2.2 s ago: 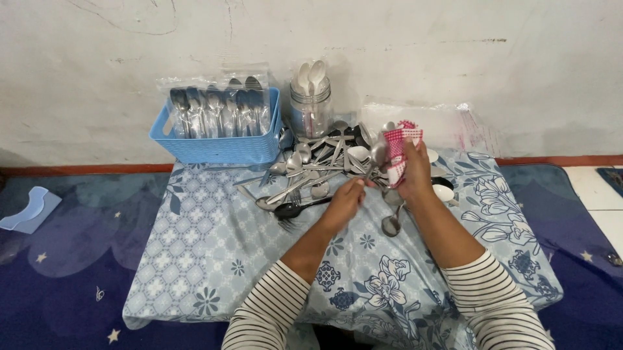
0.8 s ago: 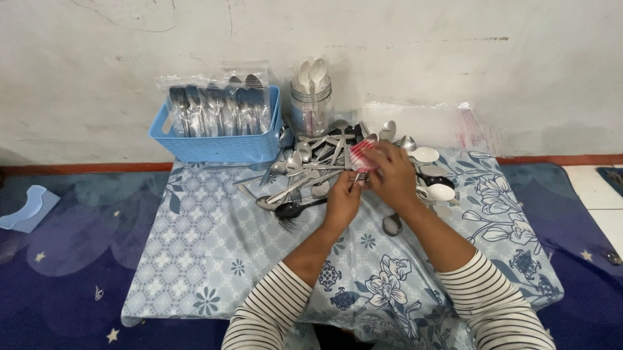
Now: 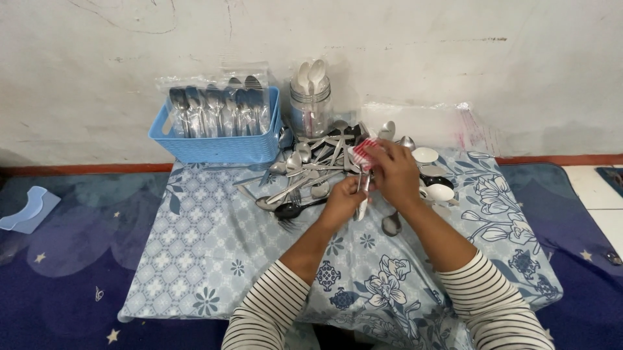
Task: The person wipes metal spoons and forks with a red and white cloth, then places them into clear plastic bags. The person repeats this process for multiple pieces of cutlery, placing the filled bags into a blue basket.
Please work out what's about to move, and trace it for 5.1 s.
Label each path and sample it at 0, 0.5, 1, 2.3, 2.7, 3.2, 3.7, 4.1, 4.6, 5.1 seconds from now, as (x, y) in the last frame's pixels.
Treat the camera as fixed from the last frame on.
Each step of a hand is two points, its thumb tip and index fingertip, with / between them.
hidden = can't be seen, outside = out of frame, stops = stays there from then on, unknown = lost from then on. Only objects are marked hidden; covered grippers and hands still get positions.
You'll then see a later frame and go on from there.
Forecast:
red and white checkered cloth: (364, 153) (352, 167) (354, 167) (372, 149) (362, 156) (371, 150) (377, 148) (391, 163) (392, 154) (371, 150)
pair of metal spoons: (364, 179) (356, 173) (358, 173) (362, 176) (357, 176) (357, 170) (356, 169) (371, 167) (375, 174) (364, 174)
left hand: (368, 194)/(371, 180) (362, 190)/(365, 175) (364, 197)/(365, 177) (355, 190)/(365, 177) (352, 187)/(361, 181) (353, 187)/(362, 180) (351, 186)/(361, 183) (356, 194)/(367, 170) (368, 187)/(375, 181) (360, 184)/(366, 175)
right hand: (377, 162)/(366, 148) (362, 178)/(353, 159) (364, 177)/(352, 161) (381, 159)/(374, 145) (372, 166)/(364, 151) (372, 157)/(374, 143) (381, 155)/(379, 144) (387, 147)/(397, 140) (382, 147)/(391, 139) (375, 161)/(372, 141)

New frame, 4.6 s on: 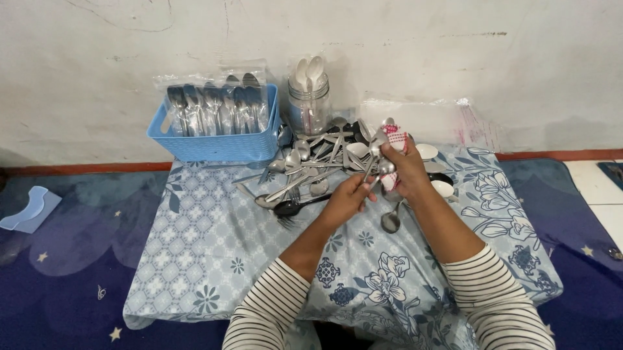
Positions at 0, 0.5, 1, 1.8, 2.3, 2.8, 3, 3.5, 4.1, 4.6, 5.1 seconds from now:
red and white checkered cloth: (392, 151) (371, 147) (362, 153) (358, 158) (368, 147) (422, 134) (457, 150) (471, 168) stops
pair of metal spoons: (375, 171) (365, 172) (359, 175) (356, 175) (362, 173) (359, 165) (359, 162) (363, 161) (434, 91) (435, 107) (419, 113)
clear plastic bag: hidden hidden hidden hidden hidden hidden hidden hidden hidden (448, 123) (407, 129)
left hand: (368, 185)/(376, 178) (360, 182)/(367, 173) (362, 189)/(365, 174) (358, 181)/(362, 168) (365, 187)/(367, 189) (355, 184)/(361, 190) (355, 182)/(359, 183) (356, 178)/(365, 178) (367, 185)/(375, 183) (371, 190)/(379, 188) (352, 171)/(360, 166)
right hand: (382, 145)/(391, 136) (375, 158)/(372, 138) (371, 166)/(361, 148) (367, 165)/(356, 151) (375, 156)/(372, 138) (422, 145)/(424, 132) (454, 156)/(471, 150) (352, 168)/(351, 179) (430, 105)/(433, 105) (445, 123)/(446, 126) (426, 137)/(425, 135)

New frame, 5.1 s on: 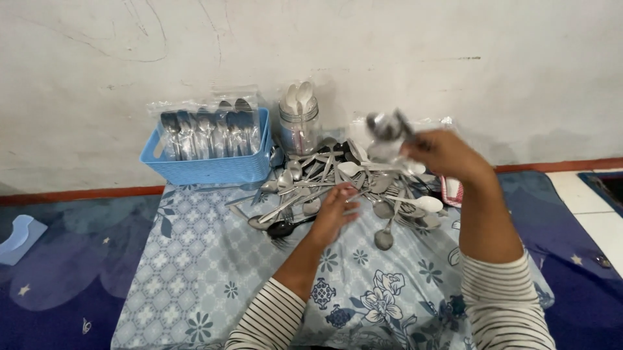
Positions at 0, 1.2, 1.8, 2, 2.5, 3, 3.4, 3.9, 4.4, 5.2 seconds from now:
pair of metal spoons: (401, 133) (372, 168) (385, 154) (406, 158) (407, 157) (397, 154) (342, 179) (380, 166) (412, 150) (376, 170)
clear plastic bag: (391, 148) (349, 197) (358, 193) (355, 209) (354, 220) (355, 217) (348, 208) (360, 216) (358, 210) (361, 216)
left hand: (342, 189)/(350, 184) (346, 194)/(340, 196) (353, 198)/(351, 192) (348, 200)/(340, 191) (358, 215)/(358, 203) (344, 203)/(352, 194) (351, 189)/(355, 191) (354, 199)/(355, 186) (359, 201)/(362, 195) (364, 200)/(369, 196)
right hand: (409, 155)/(409, 153) (351, 183)/(350, 172) (378, 162)/(372, 162) (403, 151)/(391, 151) (403, 146)/(396, 147) (390, 167)/(384, 157) (352, 209)/(346, 181) (378, 169)/(376, 163) (409, 148)/(408, 148) (367, 177)/(370, 172)

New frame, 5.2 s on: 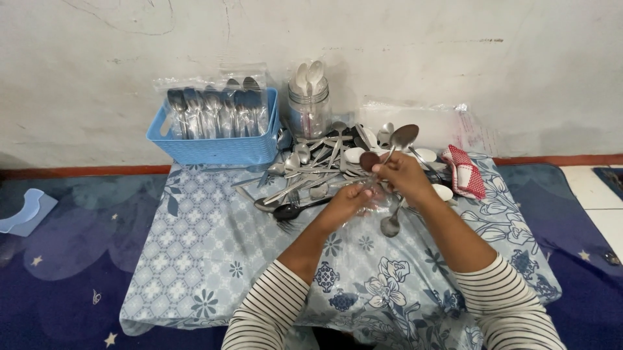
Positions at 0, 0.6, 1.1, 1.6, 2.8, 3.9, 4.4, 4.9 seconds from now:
pair of metal spoons: (386, 157) (377, 164) (365, 168) (394, 166) (367, 172) (367, 190) (368, 194) (361, 202)
clear plastic bag: (368, 204) (368, 205) (368, 204) (369, 205) (364, 209) (366, 226) (364, 226) (359, 213)
left hand: (372, 188)/(377, 185) (377, 193)/(381, 193) (368, 187)/(378, 184) (371, 190)/(380, 183) (365, 180)/(371, 182) (377, 189)/(374, 195) (374, 189)/(374, 194) (356, 180)/(359, 180)
right hand: (376, 165)/(379, 160) (385, 154)/(386, 151) (463, 125)/(463, 126) (426, 136)/(431, 133) (381, 163)/(382, 154) (372, 164)/(366, 155) (376, 162)/(375, 157) (376, 161)/(383, 137)

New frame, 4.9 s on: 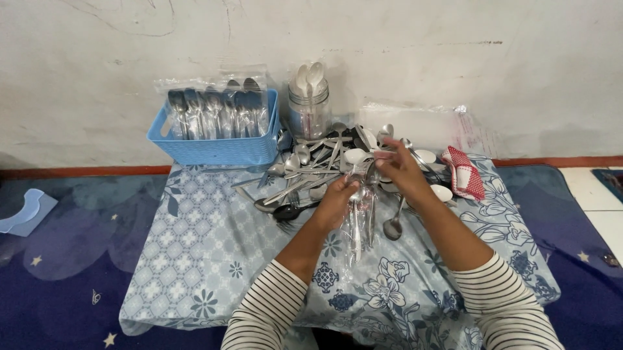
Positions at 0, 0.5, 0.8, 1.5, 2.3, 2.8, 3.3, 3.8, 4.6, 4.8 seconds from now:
pair of metal spoons: (362, 204) (362, 201) (369, 199) (362, 195) (361, 192) (362, 193) (363, 190) (362, 188) (352, 181) (351, 184)
clear plastic bag: (360, 216) (358, 213) (364, 209) (360, 205) (361, 198) (362, 197) (363, 195) (362, 193) (352, 186) (351, 188)
left hand: (358, 183)/(361, 182) (358, 176)/(363, 171) (363, 178)/(366, 174) (352, 169)/(355, 168) (349, 175)/(354, 174) (357, 176)/(351, 168) (351, 172)/(351, 168) (348, 170)/(350, 169) (333, 164)/(338, 162) (335, 165)/(339, 163)
right hand: (377, 163)/(384, 140) (379, 163)/(378, 154) (394, 153)/(390, 150) (376, 166)/(373, 164) (375, 184)/(379, 169) (365, 175)/(366, 174) (367, 177)/(365, 171) (380, 178)/(405, 149) (375, 167)/(377, 157) (362, 174)/(362, 155)

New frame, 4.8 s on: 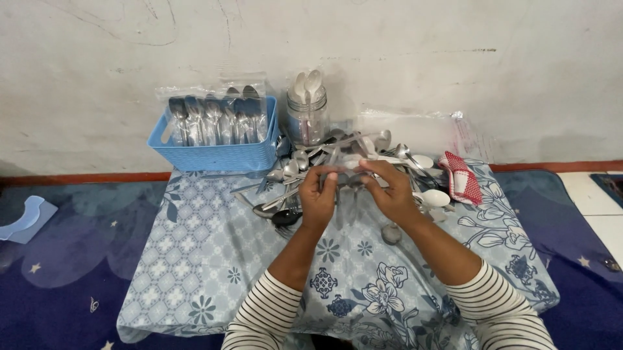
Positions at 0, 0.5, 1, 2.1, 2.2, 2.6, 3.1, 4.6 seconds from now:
pair of metal spoons: (350, 190) (354, 192) (357, 191) (355, 186) (355, 186) (346, 176) (236, 76) (214, 117)
clear plastic bag: (350, 193) (354, 196) (357, 197) (355, 194) (355, 194) (346, 184) (236, 86) (215, 119)
left hand: (333, 171)/(338, 169) (333, 175)/(328, 168) (349, 177)/(344, 164) (359, 187)/(350, 175) (362, 194)/(351, 174) (355, 183)/(342, 167) (248, 90)/(228, 67) (204, 130)/(183, 116)
right hand: (361, 180)/(360, 161) (367, 174)/(363, 167) (370, 173)/(366, 165) (362, 180)/(363, 163) (364, 180)/(366, 163) (366, 172)/(367, 148) (375, 169)/(372, 150) (379, 172)/(373, 164)

